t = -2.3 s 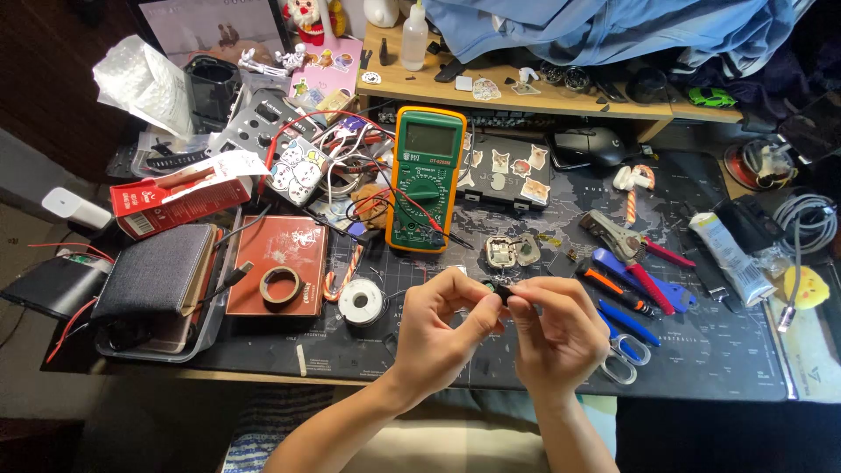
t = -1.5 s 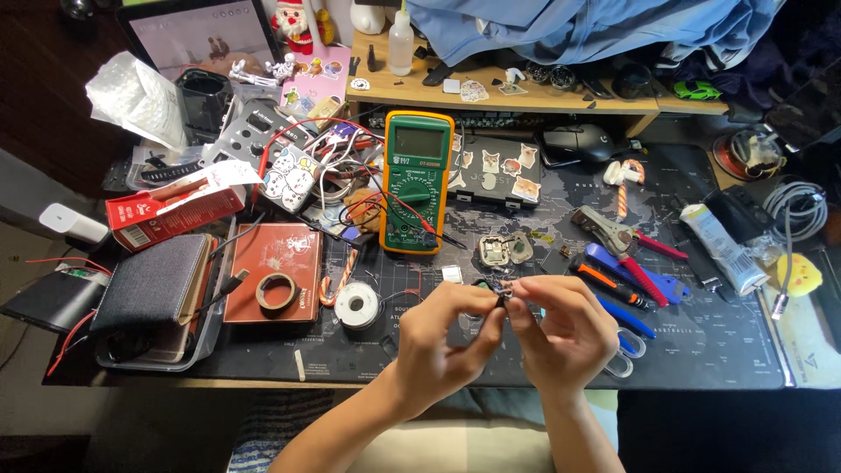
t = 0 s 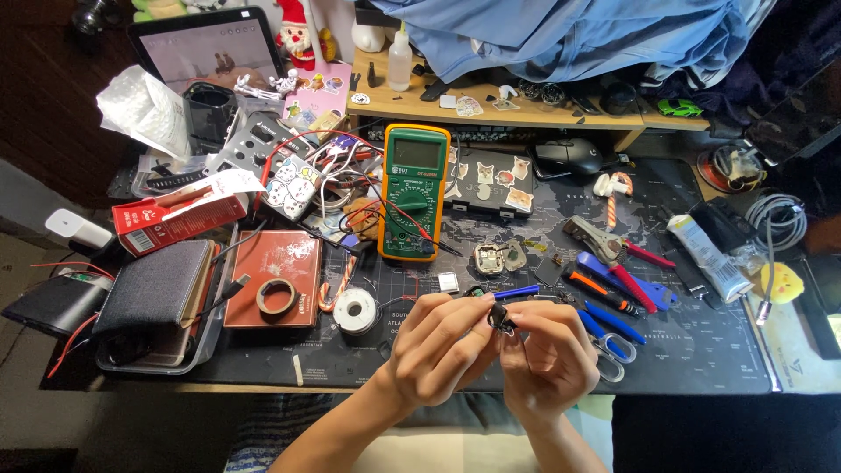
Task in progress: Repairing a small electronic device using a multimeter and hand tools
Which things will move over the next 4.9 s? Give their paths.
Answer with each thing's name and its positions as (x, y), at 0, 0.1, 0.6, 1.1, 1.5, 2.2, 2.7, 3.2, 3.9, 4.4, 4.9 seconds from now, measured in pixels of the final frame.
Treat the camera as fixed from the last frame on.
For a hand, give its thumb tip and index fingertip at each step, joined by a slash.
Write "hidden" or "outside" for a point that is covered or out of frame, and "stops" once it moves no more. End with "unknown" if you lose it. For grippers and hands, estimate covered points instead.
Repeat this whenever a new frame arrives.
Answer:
small black battery with wires: (501, 319) (500, 317) (500, 310) (495, 311) (495, 316) (499, 316) (500, 322) (501, 324) (506, 327) (503, 328) (476, 314)
left hand: (499, 335)/(488, 327) (499, 336)/(488, 325) (499, 331)/(490, 317) (490, 334)/(483, 318) (489, 329)/(483, 324) (488, 330)/(482, 323) (489, 339)/(489, 323) (490, 338)/(489, 327) (497, 338)/(493, 332) (492, 335)/(490, 329) (469, 323)/(469, 318)
right hand: (509, 329)/(514, 320) (510, 325)/(516, 318) (510, 321)/(515, 315) (504, 322)/(511, 314) (506, 325)/(508, 320) (503, 339)/(510, 327) (509, 337)/(506, 333) (508, 336)/(505, 337) (520, 335)/(515, 334) (519, 330)/(517, 332) (510, 328)/(507, 327)

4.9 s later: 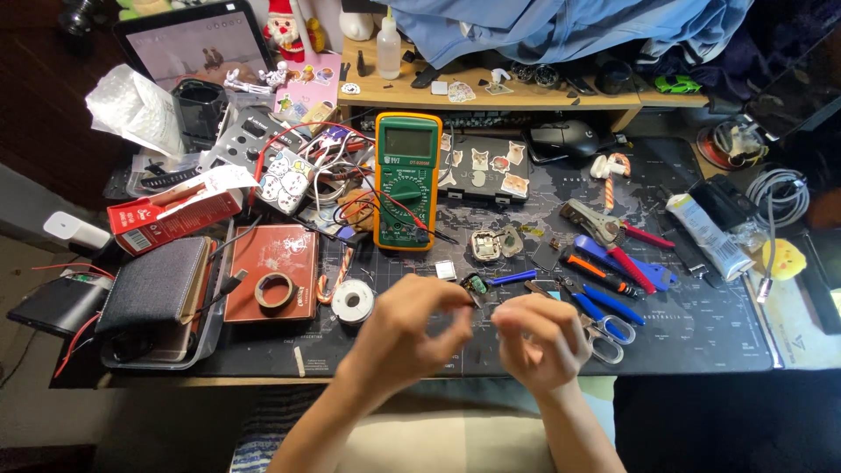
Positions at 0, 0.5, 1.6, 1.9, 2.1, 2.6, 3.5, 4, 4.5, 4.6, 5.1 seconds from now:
small black battery with wires: (472, 302) (438, 335) stops
red multimeter probe with lead: (260, 164) (260, 164) (260, 164) (260, 164) (326, 116) (338, 107) (108, 103) outside (30, 429) (97, 424) outside
black multimeter probe with lead: (445, 238) (445, 238) (402, 202) (459, 168) (509, 168) (525, 167) (575, 163) (732, 165) (767, 313) (772, 330) (599, 380)
left hand: (466, 312)/(466, 307) (426, 330)/(418, 331) (396, 219)/(382, 220) (359, 192)/(355, 199) (332, 136)/(331, 140) (323, 80)/(329, 71) (138, 66)/(121, 129) outside (89, 411)/(88, 419) (133, 436)/(156, 447) outside
right hand: (507, 315)/(504, 314) (428, 179)/(446, 126) (407, 199)/(415, 201) (478, 130)/(467, 132) (530, 123)/(518, 124) (547, 146)/(543, 153) (606, 120)/(589, 124) (760, 97)/(748, 108) (767, 278)/(772, 291) (749, 302)/(755, 317) (608, 370)/(600, 370)

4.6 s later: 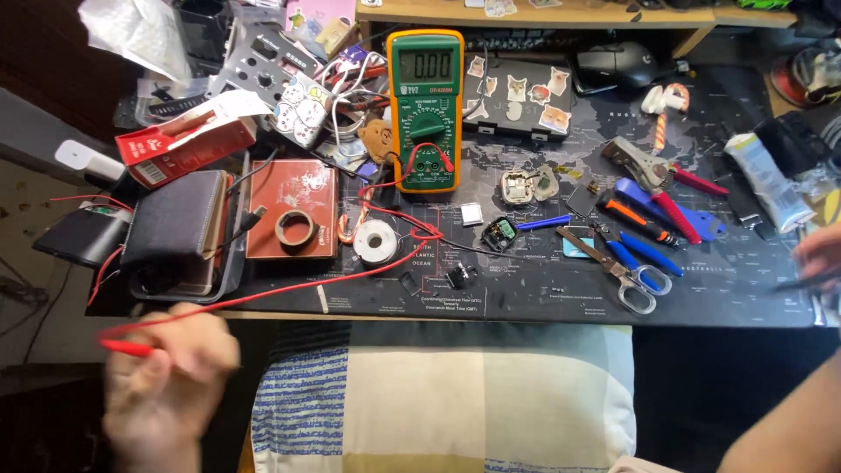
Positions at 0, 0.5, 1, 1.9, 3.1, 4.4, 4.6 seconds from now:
red multimeter probe with lead: (129, 348) (410, 415) (430, 303) (430, 302) (428, 294) (441, 269) (439, 269)
black multimeter probe with lead: (808, 281) (628, 318) (533, 293) (484, 311) (480, 321) (496, 301) (495, 300)
left hand: (162, 361)/(186, 372) (407, 414)/(409, 429) (440, 295)/(439, 286) (446, 278)/(443, 275) (447, 263)/(448, 265) stops
right hand: (789, 251)/(793, 268) (643, 317)/(632, 317) (541, 303)/(535, 294) (489, 334)/(498, 324) (491, 323)/(496, 341) (496, 310)/(497, 305) (496, 312)/(499, 302)

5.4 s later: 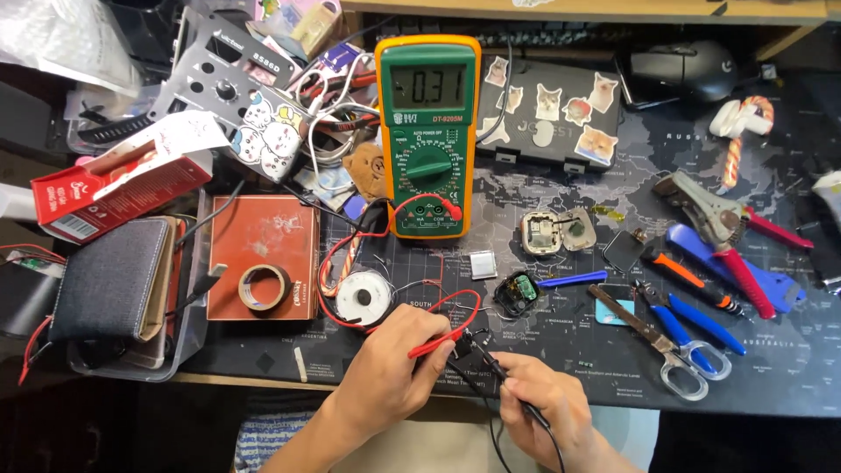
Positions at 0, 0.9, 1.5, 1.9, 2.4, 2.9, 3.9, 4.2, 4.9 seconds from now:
small black battery with wires: (467, 347) (467, 347) (467, 347) (467, 347) (467, 347) (467, 347) (467, 347) (466, 321) (608, 351)
red multimeter probe with lead: (434, 346) (434, 345) (435, 343) (436, 343) (288, 364) (215, 289) (98, 167) stops
black multimeter probe with lead: (507, 385) (507, 385) (508, 383) (510, 383) (566, 405) (333, 63) (312, 176) stops
left hand: (448, 344)/(446, 336) (448, 344)/(447, 337) (448, 342)/(447, 338) (449, 345)/(446, 338) (260, 432)/(293, 378) unknown
right hand: (508, 396)/(511, 386) (501, 393)/(506, 389) (502, 390)/(507, 385) (504, 392)/(509, 387) (542, 446)/(539, 422) (292, 120)/(357, 127) (397, 114)/(391, 24) (397, 113)/(388, 22) (670, 348)/(655, 298)

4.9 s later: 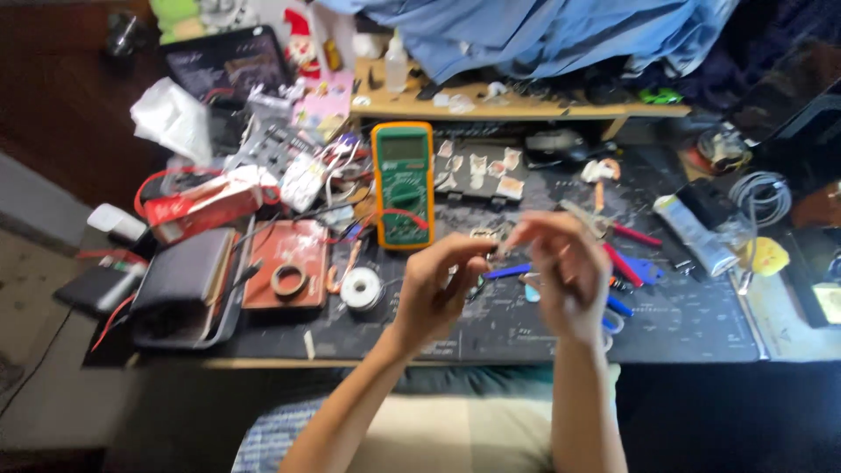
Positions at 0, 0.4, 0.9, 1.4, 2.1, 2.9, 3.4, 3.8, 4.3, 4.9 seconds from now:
small black battery with wires: (501, 247) (481, 266) (469, 258) (461, 257) (473, 234) (490, 221) (491, 222) (496, 227) stops
left hand: (485, 263)/(496, 247) (464, 274)/(479, 267) (459, 270)/(468, 261) (450, 258)/(460, 256) (469, 237)/(475, 230) (481, 221)/(492, 215) (484, 225)/(493, 219) (494, 231)/(500, 223) (505, 245)/(505, 228) (493, 231)/(500, 228)
right hand: (530, 242)/(520, 220) (490, 275)/(485, 254) (478, 261)/(475, 248) (530, 234)/(522, 233) (552, 208)/(541, 201) (501, 222)/(493, 220) (508, 222)/(504, 224) (506, 232)/(504, 231) (499, 239)/(500, 236) (524, 205)/(511, 207)

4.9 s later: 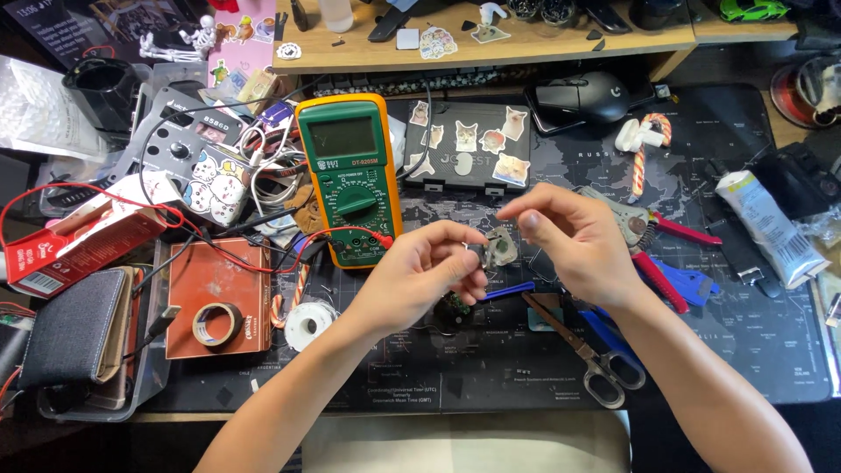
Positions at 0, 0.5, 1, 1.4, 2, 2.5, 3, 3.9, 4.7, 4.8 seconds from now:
small black battery with wires: (480, 256) (472, 245) (473, 253) (467, 264) (466, 267) (467, 268) (469, 268) (485, 273) (484, 266) (484, 266)
left hand: (475, 257)/(487, 244) (462, 242)/(489, 236) (454, 239)/(475, 227) (458, 243)/(470, 238) (453, 252)/(464, 244) (460, 256)/(462, 244) (451, 245)/(451, 243) (460, 287)/(472, 292) (477, 277)/(465, 265) (477, 274)/(473, 267)
right hand: (520, 215)/(503, 215) (493, 244)/(479, 225) (479, 260)/(476, 248) (472, 270)/(469, 263) (474, 270)/(467, 266) (474, 274)/(473, 273) (478, 270)/(478, 270) (488, 274)/(490, 278) stops

